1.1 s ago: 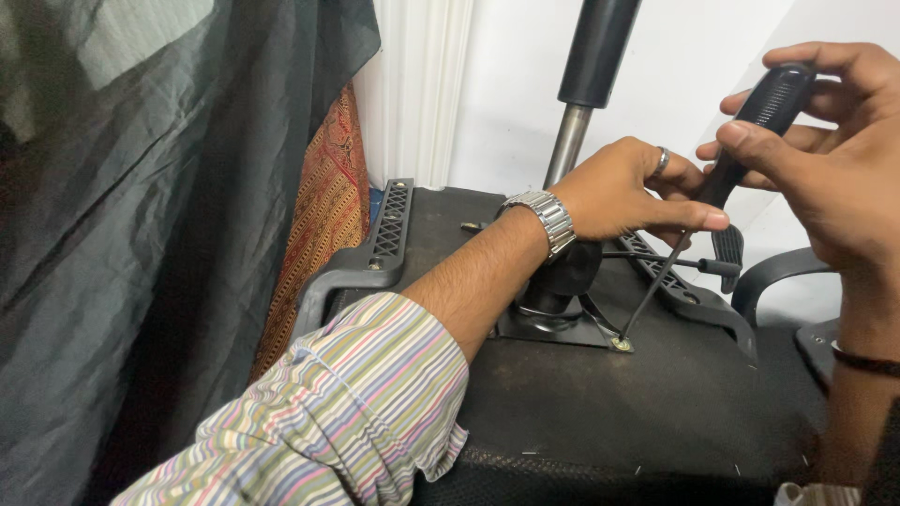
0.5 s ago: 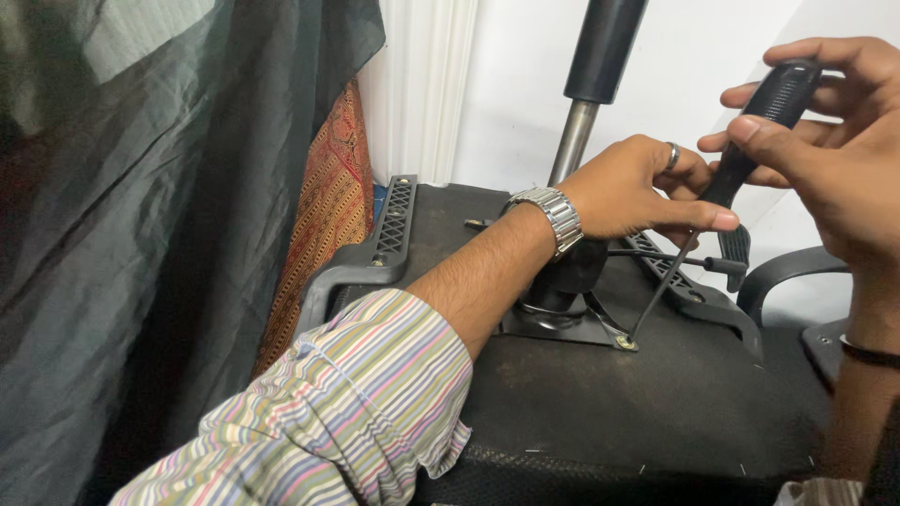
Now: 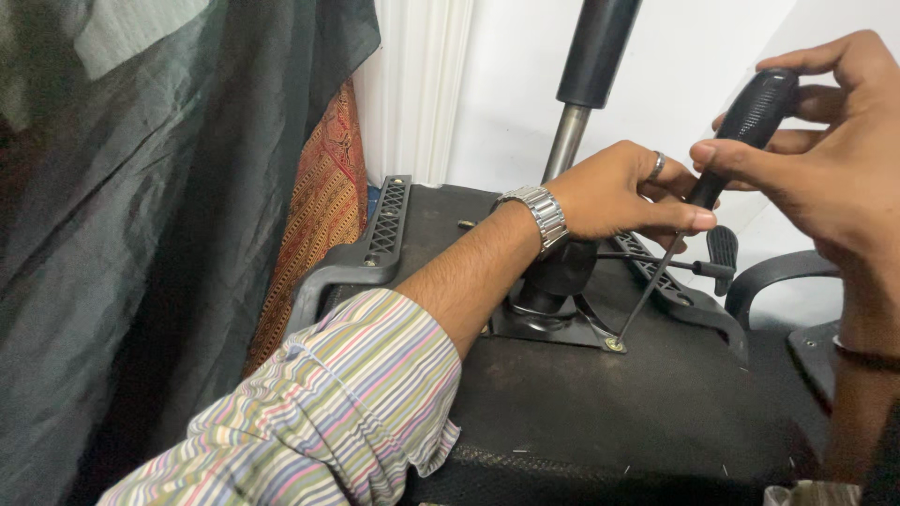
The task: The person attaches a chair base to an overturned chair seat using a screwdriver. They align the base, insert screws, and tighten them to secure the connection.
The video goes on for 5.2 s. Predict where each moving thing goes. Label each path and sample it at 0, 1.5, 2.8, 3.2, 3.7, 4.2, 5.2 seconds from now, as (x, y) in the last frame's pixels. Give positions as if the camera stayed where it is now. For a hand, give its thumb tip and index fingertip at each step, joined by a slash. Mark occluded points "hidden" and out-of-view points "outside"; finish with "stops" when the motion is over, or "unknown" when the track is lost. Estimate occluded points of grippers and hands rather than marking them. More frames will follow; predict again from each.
black-handled screwdriver: (710, 186) (532, 157) (504, 162) (504, 162) (517, 167) (509, 164) (512, 155)
left hand: (710, 223)/(699, 207) (500, 270)/(498, 271) (496, 222)/(495, 220) (503, 230)/(494, 225) (505, 228)/(499, 211) (505, 227)/(514, 217) (506, 244)/(515, 243)
right hand: (716, 141)/(784, 71) (578, 71)/outside (511, 63)/(505, 10) (520, 63)/(514, 8) (509, 64)/(550, 11) (516, 66)/(504, 15) (541, 39)/outside

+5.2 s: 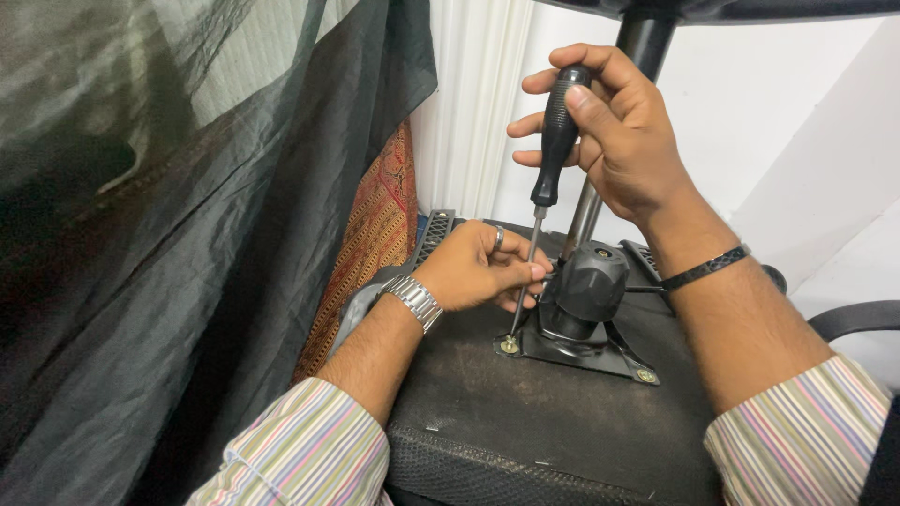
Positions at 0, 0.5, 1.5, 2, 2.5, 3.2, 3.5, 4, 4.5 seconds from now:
left hand: (539, 271)/(548, 271) (541, 270)/(548, 269) (541, 266)/(551, 247) (537, 258)/(545, 245) (538, 259)/(541, 236) (533, 248)/(544, 244) (533, 251)/(546, 246) (538, 252)/(547, 231) (536, 254)/(544, 227)
right hand: (570, 94)/(557, 61) (547, 107)/(568, 60) (541, 115)/(557, 66) (563, 102)/(558, 76) (539, 110)/(555, 63) (536, 119)/(549, 60) (531, 136)/(532, 64) (550, 119)/(555, 65) (540, 135)/(550, 77)

